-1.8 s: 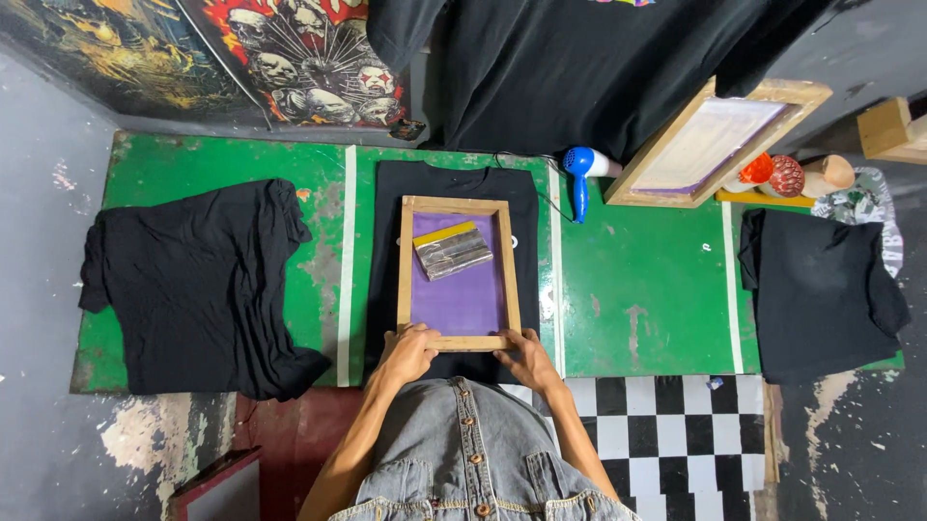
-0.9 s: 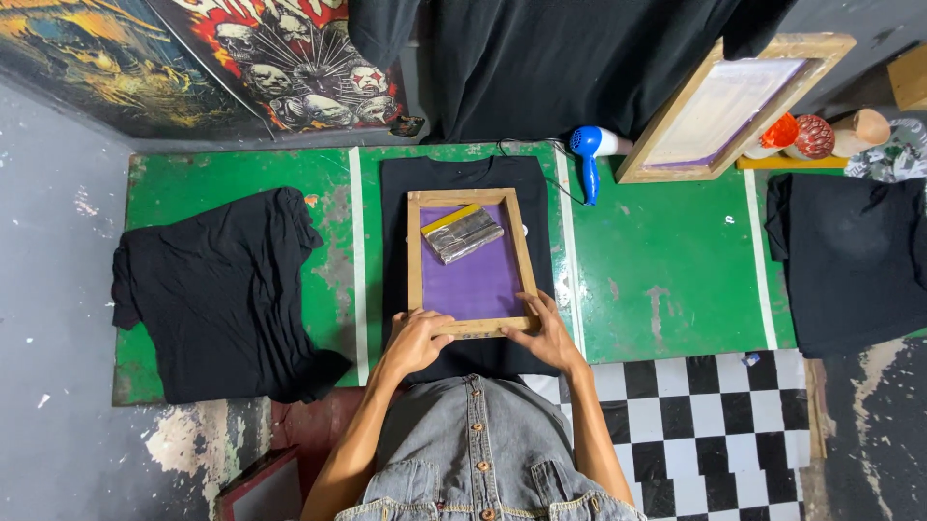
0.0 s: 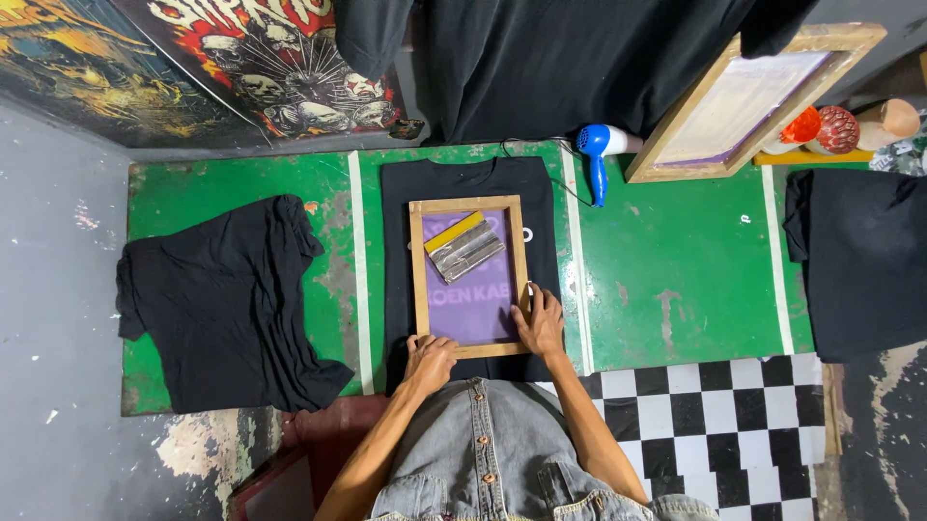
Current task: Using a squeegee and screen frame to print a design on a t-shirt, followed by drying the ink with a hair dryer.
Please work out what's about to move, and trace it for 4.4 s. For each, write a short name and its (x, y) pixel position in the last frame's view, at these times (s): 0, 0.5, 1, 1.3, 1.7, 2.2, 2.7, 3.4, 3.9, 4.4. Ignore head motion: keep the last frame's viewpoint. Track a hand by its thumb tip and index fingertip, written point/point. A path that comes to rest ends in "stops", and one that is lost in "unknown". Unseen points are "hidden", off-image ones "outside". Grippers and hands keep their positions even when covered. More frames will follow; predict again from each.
squeegee with yellow blade: (463, 246) (469, 243) (472, 236) (469, 231) (471, 267) (473, 339) (472, 256) (472, 305) (474, 328) (473, 221)
left hand: (455, 361)/(455, 344) (455, 281)/(456, 239) (465, 257)/(470, 228) (464, 246)/(472, 219) (469, 288)/(477, 252) (465, 351)/(479, 328) (466, 268)/(467, 262) (470, 324)/(478, 288) (469, 338)/(470, 327) (471, 230)/(479, 220)
right hand: (512, 306)/(529, 284) (522, 297)/(525, 285) (520, 297)/(524, 284) (520, 297)/(524, 285) (520, 296)/(524, 284) stops

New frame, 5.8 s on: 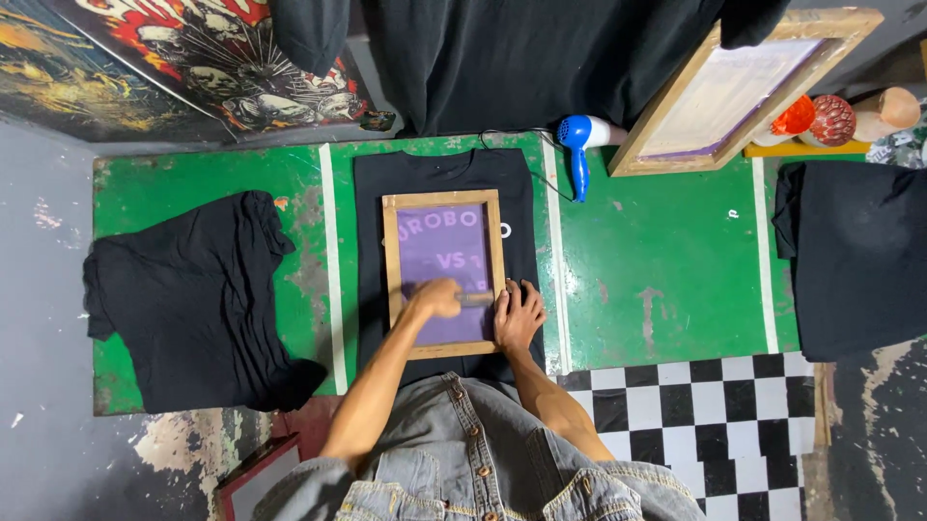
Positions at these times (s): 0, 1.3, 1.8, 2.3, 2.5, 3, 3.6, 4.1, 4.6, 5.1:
squeegee with yellow blade: (455, 300) (454, 292) (456, 233) (451, 327) (452, 338) (443, 233) (436, 242) (432, 235) stops
left hand: (451, 310)/(457, 305) (456, 306)/(461, 294) (458, 251)/(462, 218) (453, 344)/(464, 309) (450, 350)/(463, 327) (443, 245)/(451, 226) (424, 283)/(439, 240) (440, 360)/(422, 335) (421, 358)/(421, 336) (417, 358)/(411, 345)
right hand: (504, 291)/(507, 280) (504, 292)/(507, 280) (506, 296)/(509, 283) (501, 296)/(505, 285) (502, 297)/(505, 286) (502, 293)/(506, 283) (502, 295)/(505, 285) (490, 314)/(509, 286) (488, 362)/(482, 339) (479, 360)/(488, 332)

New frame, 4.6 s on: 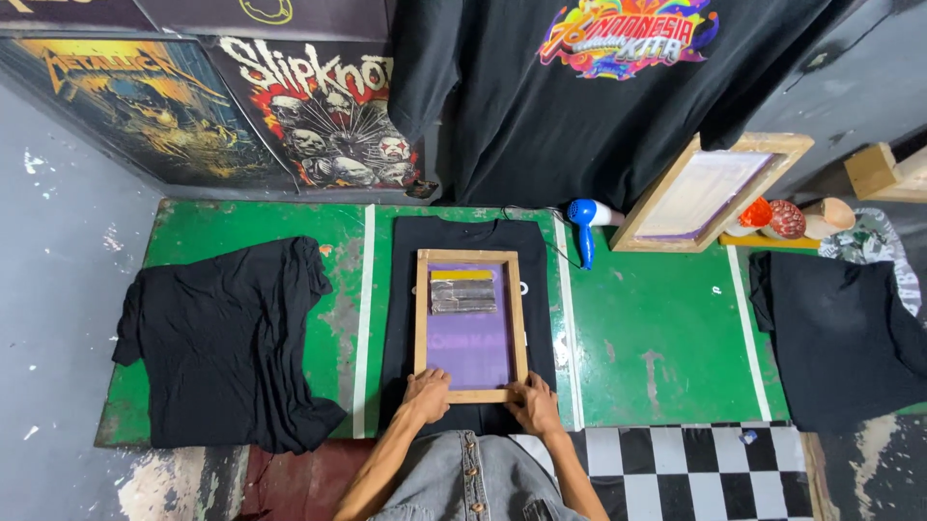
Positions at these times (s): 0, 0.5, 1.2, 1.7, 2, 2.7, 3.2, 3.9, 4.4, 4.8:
wooden screen frame with purple mesh: (471, 326) (476, 319) (481, 320) (475, 319) (472, 317) (469, 325) (479, 328) (643, 357) (650, 351) (647, 345)
left hand: (443, 405)/(445, 382) (448, 398)/(444, 383) (459, 399)/(452, 385) (451, 400)/(449, 387) (452, 399)/(447, 390) (420, 327)/(412, 322) (435, 335)/(419, 330) (593, 361)/(576, 355) (602, 354)/(583, 344) (599, 348)/(581, 338)
right hand: (512, 408)/(506, 385) (511, 399)/(517, 373) (519, 388)/(525, 363) (532, 375)/(537, 362) (540, 349)/(550, 341) (501, 335)/(525, 325) (521, 338)/(536, 323) (681, 361)/(691, 350) (688, 355)/(694, 349) (685, 351)/(693, 344)

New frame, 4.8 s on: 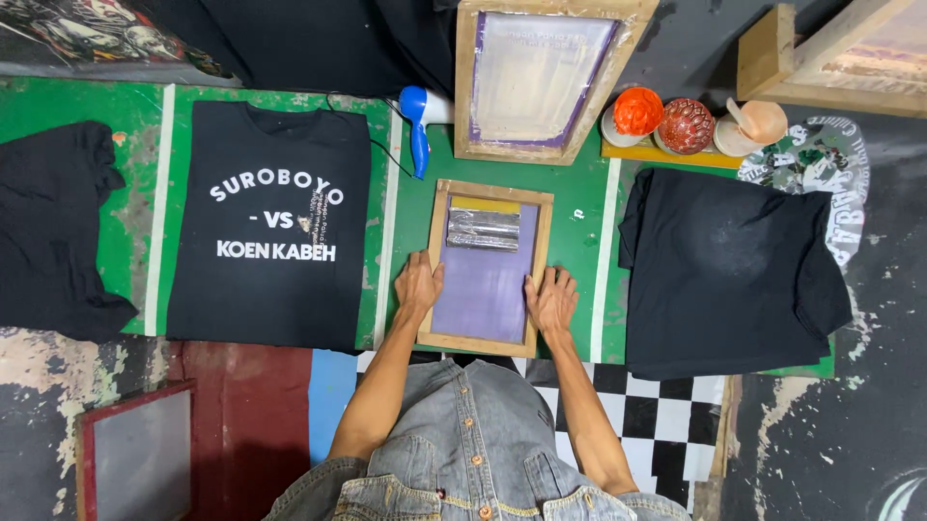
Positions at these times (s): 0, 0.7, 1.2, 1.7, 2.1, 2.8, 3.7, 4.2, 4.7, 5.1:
blue and white hair dryer: (419, 111) (419, 111) (428, 104) (408, 137) (393, 133) (358, 246) (190, 225) (262, 207) (116, 231) (336, 190)
left hand: (442, 267)/(426, 254) (390, 259)/(377, 228) (318, 290)/(319, 273) (308, 298)/(313, 287) (307, 316)/(312, 305) (297, 322)/(303, 311) (252, 259)/(250, 235) (251, 259)/(248, 232) (234, 266)/(251, 239) (256, 241)/(265, 214)
right hand: (526, 278)/(544, 271) (454, 248)/(471, 247) (428, 161)/(455, 152) (424, 193)/(447, 180) (407, 174)/(424, 164) (380, 295)/(398, 275) (252, 259)/(259, 273) (300, 242)/(296, 260) (173, 268)/(194, 251) (361, 219)/(360, 229)

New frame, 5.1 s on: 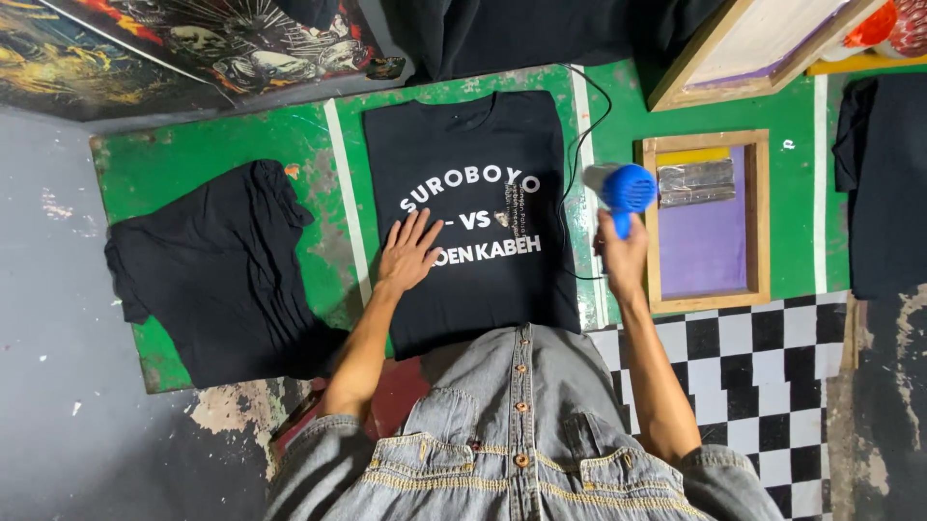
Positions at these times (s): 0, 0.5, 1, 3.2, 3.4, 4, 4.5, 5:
blue and white hair dryer: (626, 191) (467, 267) (536, 222) (445, 207) (509, 222) (473, 235) (533, 236) (510, 186)
left hand: (440, 250)/(442, 221) (493, 307)/(485, 291) (441, 241)/(440, 212) (454, 239)/(479, 218) (473, 242)/(466, 219) (479, 256)/(485, 228) (459, 232)/(453, 202) (491, 256)/(483, 227)
right hand: (598, 211)/(598, 221) (477, 292)/(486, 286) (524, 246)/(530, 254) (486, 226)/(491, 232) (498, 247)/(502, 250) (467, 258)/(475, 263) (517, 260)/(523, 271) (496, 210)/(502, 223)

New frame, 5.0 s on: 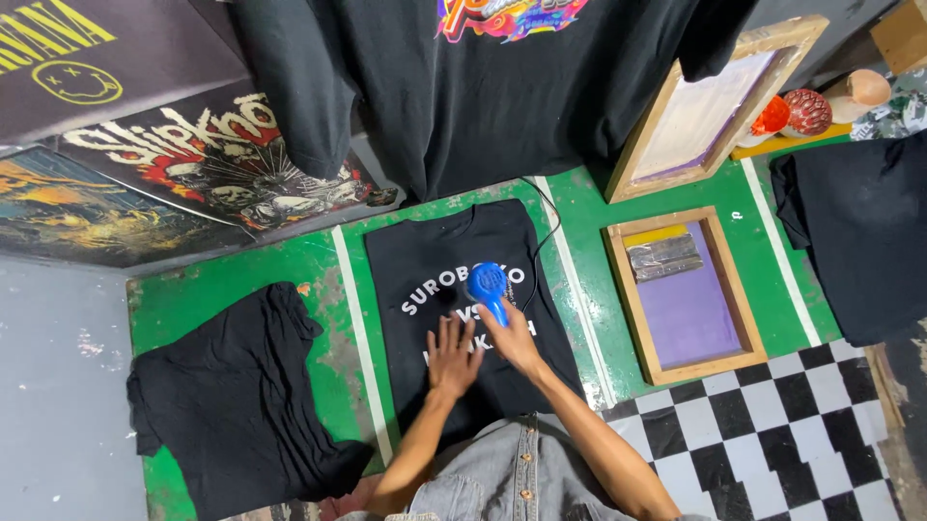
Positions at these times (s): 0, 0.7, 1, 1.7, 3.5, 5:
blue and white hair dryer: (488, 285) (526, 334) (439, 316) (570, 297) (495, 315) (602, 300)
left hand: (481, 349)/(471, 323) (432, 309)/(414, 284) (468, 320)/(450, 294) (440, 316)/(422, 291) (481, 330)/(475, 298) (447, 315)/(438, 288)
right hand: (478, 307)/(485, 318) (521, 358)/(520, 362) (437, 343)/(445, 319) (555, 316)/(556, 330) (491, 344)/(488, 338) (583, 319)/(585, 334)

